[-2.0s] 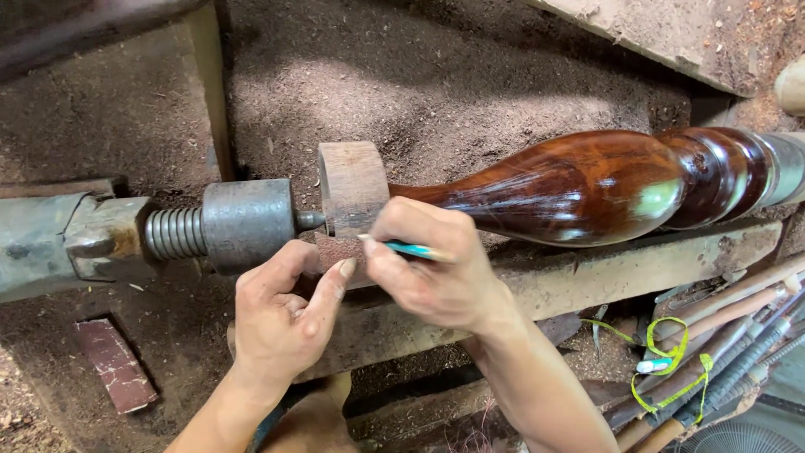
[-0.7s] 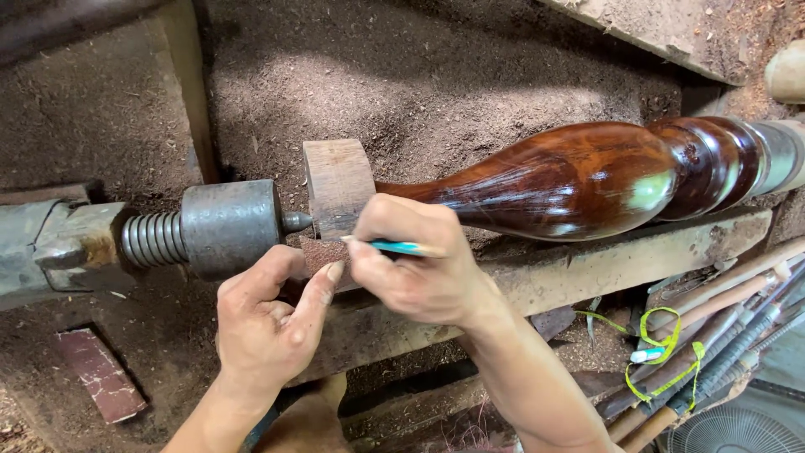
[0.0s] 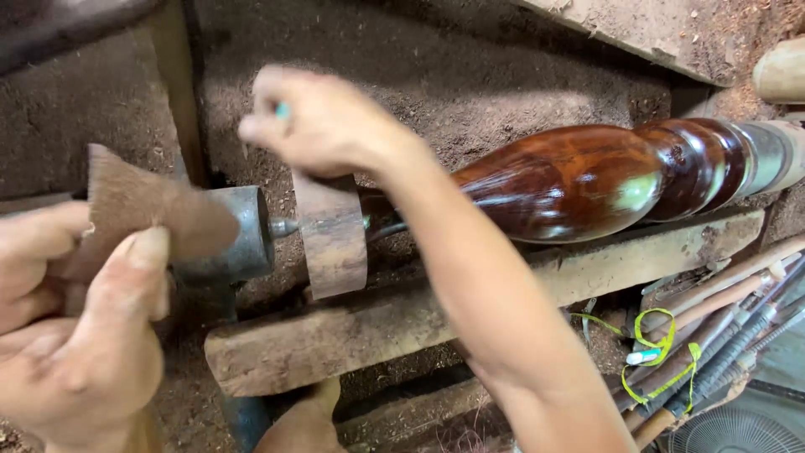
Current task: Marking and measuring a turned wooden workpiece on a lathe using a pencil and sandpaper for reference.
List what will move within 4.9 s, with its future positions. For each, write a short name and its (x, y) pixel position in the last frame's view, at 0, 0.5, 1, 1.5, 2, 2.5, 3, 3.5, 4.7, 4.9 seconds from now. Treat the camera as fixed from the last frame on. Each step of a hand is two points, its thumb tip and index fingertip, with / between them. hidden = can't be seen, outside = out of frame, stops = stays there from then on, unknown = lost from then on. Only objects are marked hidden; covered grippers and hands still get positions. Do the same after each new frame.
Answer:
turquoise pencil: (282, 112) (284, 169) (444, 260) (430, 262) (426, 264) (425, 263) (478, 277) (381, 340) (383, 334) (389, 331)
small curved sandpaper piece: (148, 214) (169, 296) (356, 244) (355, 240) (356, 242) stops
left hand: (154, 247)/(137, 235) (169, 300)/(152, 301) (361, 250)/(352, 257) (323, 261)/(312, 261) (331, 256)/(312, 261) (330, 256)/(312, 266) (327, 251)/(310, 264) (332, 251)/(311, 266) stops
right hand: (247, 128)/(267, 128) (253, 173)/(275, 165) (394, 281)/(385, 248) (378, 261)/(386, 266) (377, 263)/(387, 266) (376, 264)/(387, 267) (477, 272)/(450, 232) (356, 313)/(369, 307) (352, 298)/(365, 297) (353, 299)/(367, 297)

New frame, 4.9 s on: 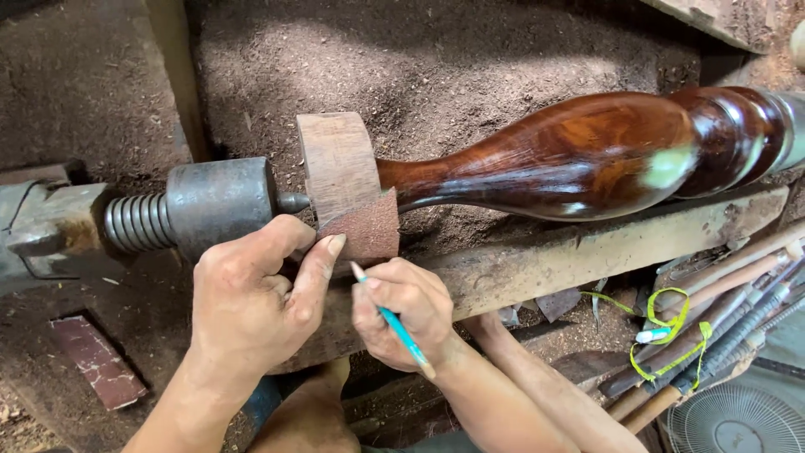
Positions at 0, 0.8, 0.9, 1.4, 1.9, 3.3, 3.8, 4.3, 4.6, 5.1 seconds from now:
turquoise pencil: (394, 322) (317, 163) (322, 183) (451, 250) (457, 254) (390, 261) (371, 271) (409, 252) (413, 244) (376, 281)
small curved sandpaper piece: (365, 229) (350, 251) (351, 263) (362, 249) (360, 245) (335, 269) (339, 268) (343, 267) (347, 265) (253, 255)
left hand: (334, 238)/(310, 254) (322, 250)/(309, 231) (325, 261)/(316, 240) (330, 261)/(319, 243) (330, 255)/(319, 236) (325, 268)/(313, 239) (326, 273)/(315, 241) (326, 270)/(313, 240) (323, 269)/(312, 244) (246, 275)/(256, 251)
right hand: (356, 287)/(370, 286) (274, 140)/(288, 141) (268, 146)/(284, 144) (383, 263)/(418, 227) (380, 252)/(424, 227) (324, 253)/(349, 258) (321, 265)/(354, 265) (339, 244)/(374, 252) (341, 246)/(379, 256) (301, 278)/(294, 230)

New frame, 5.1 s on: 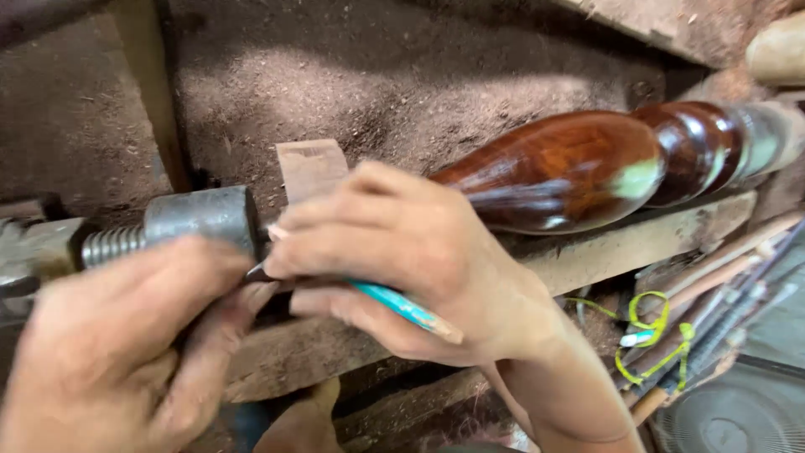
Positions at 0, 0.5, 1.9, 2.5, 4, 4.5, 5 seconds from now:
turquoise pencil: (377, 294) (424, 257) (455, 167) (446, 234) (433, 291) (312, 139) (381, 152)
small curved sandpaper piece: (260, 273) (298, 209) (331, 239) (334, 242) (338, 244) (334, 251) (333, 272)
glossy turned wooden workpiece: (531, 177) (531, 177) (531, 177) (531, 177) (531, 177) (546, 187) (549, 181)
left hand: (252, 292)/(261, 269) (285, 228)/(269, 202) (314, 248)/(304, 263) (323, 247)/(307, 262) (327, 248)/(302, 262) (321, 258)/(303, 266) (320, 276)/(307, 253)
right hand: (308, 294)/(300, 250) (363, 251)/(349, 228) (377, 173)/(387, 151) (377, 233)/(401, 212) (406, 275)/(417, 275) (262, 131)/(261, 128) (323, 162)/(304, 160)

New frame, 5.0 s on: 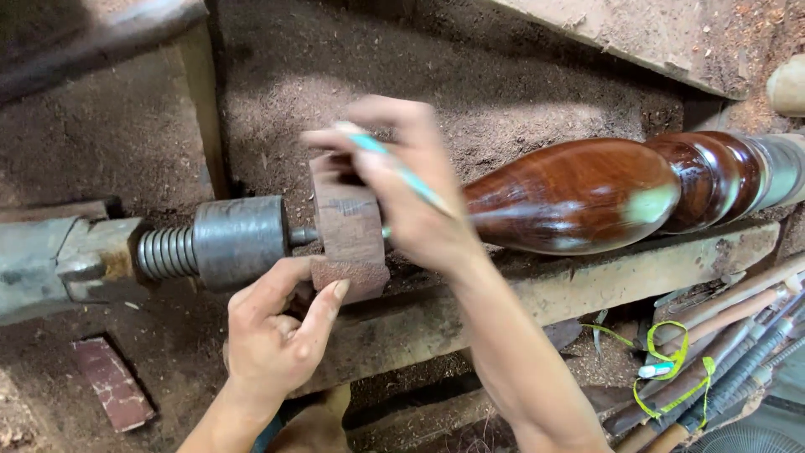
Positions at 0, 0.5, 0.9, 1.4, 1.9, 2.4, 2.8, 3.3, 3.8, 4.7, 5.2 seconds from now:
turquoise pencil: (398, 170) (430, 277) (419, 273) (414, 282) (499, 251) (322, 149) (396, 217) (474, 269) (448, 266) (458, 251) (454, 249)
small curved sandpaper piece: (351, 277) (352, 276) (344, 275) (339, 275) (350, 277) (353, 288) (298, 282) (399, 239) (378, 255) (376, 245) (373, 249)
left hand: (339, 280)/(329, 259) (343, 282)/(331, 272) (343, 283)/(328, 279) (342, 281)/(324, 281) (337, 283)/(320, 282) (342, 294)/(327, 291) (291, 303)/(296, 280) (294, 228)/(289, 218) (348, 265)/(335, 267) (341, 252)/(328, 267) (343, 256)/(328, 271)
right hand: (348, 177)/(331, 176) (383, 270)/(398, 252) (366, 258)/(384, 265) (367, 262)/(391, 274) (454, 227)/(446, 219) (290, 157)/(291, 171) (350, 210)/(331, 175) (408, 270)/(442, 239) (391, 281)/(420, 247) (400, 264)/(430, 232) (397, 262)/(431, 236)

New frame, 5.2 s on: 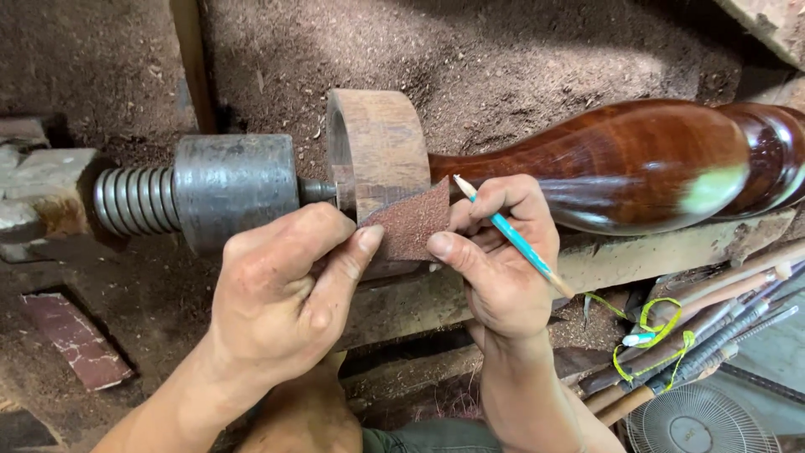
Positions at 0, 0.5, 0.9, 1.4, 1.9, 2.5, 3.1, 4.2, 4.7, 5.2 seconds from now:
turquoise pencil: (513, 237) (516, 233) (512, 246) (516, 258) (519, 261) (547, 283) (429, 326) (424, 345) (431, 345) (504, 145)
small curved sandpaper piece: (409, 225) (412, 216) (412, 227) (415, 239) (420, 238) (425, 232) (421, 215) (425, 225) (428, 232) (414, 233)
glossy turned wooden workpiece: (601, 170) (601, 170) (601, 170) (601, 170) (601, 170) (601, 170) (601, 170) (601, 170) (601, 170) (625, 173)
left hand: (371, 233)/(349, 252) (374, 227)/(346, 249) (376, 241)/(343, 260) (379, 254)/(345, 274) (386, 256)/(355, 268) (381, 247)/(351, 260) (381, 225)/(340, 255) (385, 238)/(348, 270) (387, 243)/(354, 268) (379, 252)/(358, 254)
right hand: (434, 242)/(482, 214) (439, 240)/(485, 209) (444, 249)/(482, 218) (447, 257)/(481, 229) (448, 259)/(485, 230) (473, 263)/(504, 237) (400, 299)/(414, 281) (391, 306)/(408, 300) (409, 301)/(428, 306) (457, 92)/(432, 82)

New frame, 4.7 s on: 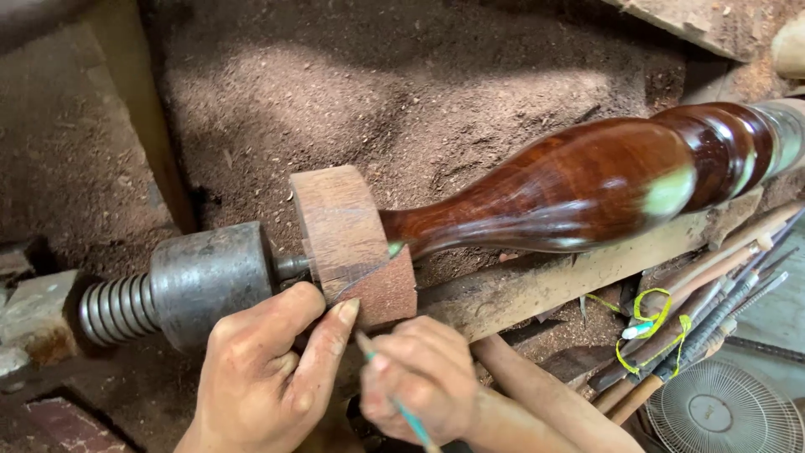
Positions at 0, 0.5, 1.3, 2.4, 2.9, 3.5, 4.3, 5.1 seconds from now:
turquoise pencil: (399, 400) (433, 208) (490, 313) (407, 346) (396, 355) (402, 350) (254, 196) (589, 322)
small curved sandpaper piece: (381, 292) (370, 297) (365, 318) (336, 336) (336, 329) (339, 327) (284, 421) outside
glossy turned wooden workpiece: (556, 191) (563, 196) (541, 212) (541, 212) (541, 212) (541, 212) (536, 239) (598, 302)
left hand: (344, 309)/(314, 339) (338, 317)/(319, 322) (343, 334)/(322, 335) (346, 339)/(321, 339) (342, 343)/(322, 341) (343, 343)/(327, 337) (274, 409)/(260, 412) (65, 342)/(79, 340)
right hand: (374, 358)/(390, 363) (378, 172)/(358, 160) (435, 307)/(435, 284) (357, 348)/(377, 341) (349, 357)/(370, 351) (366, 351)/(387, 344) (221, 227)/(217, 177) (585, 317)/(534, 263)

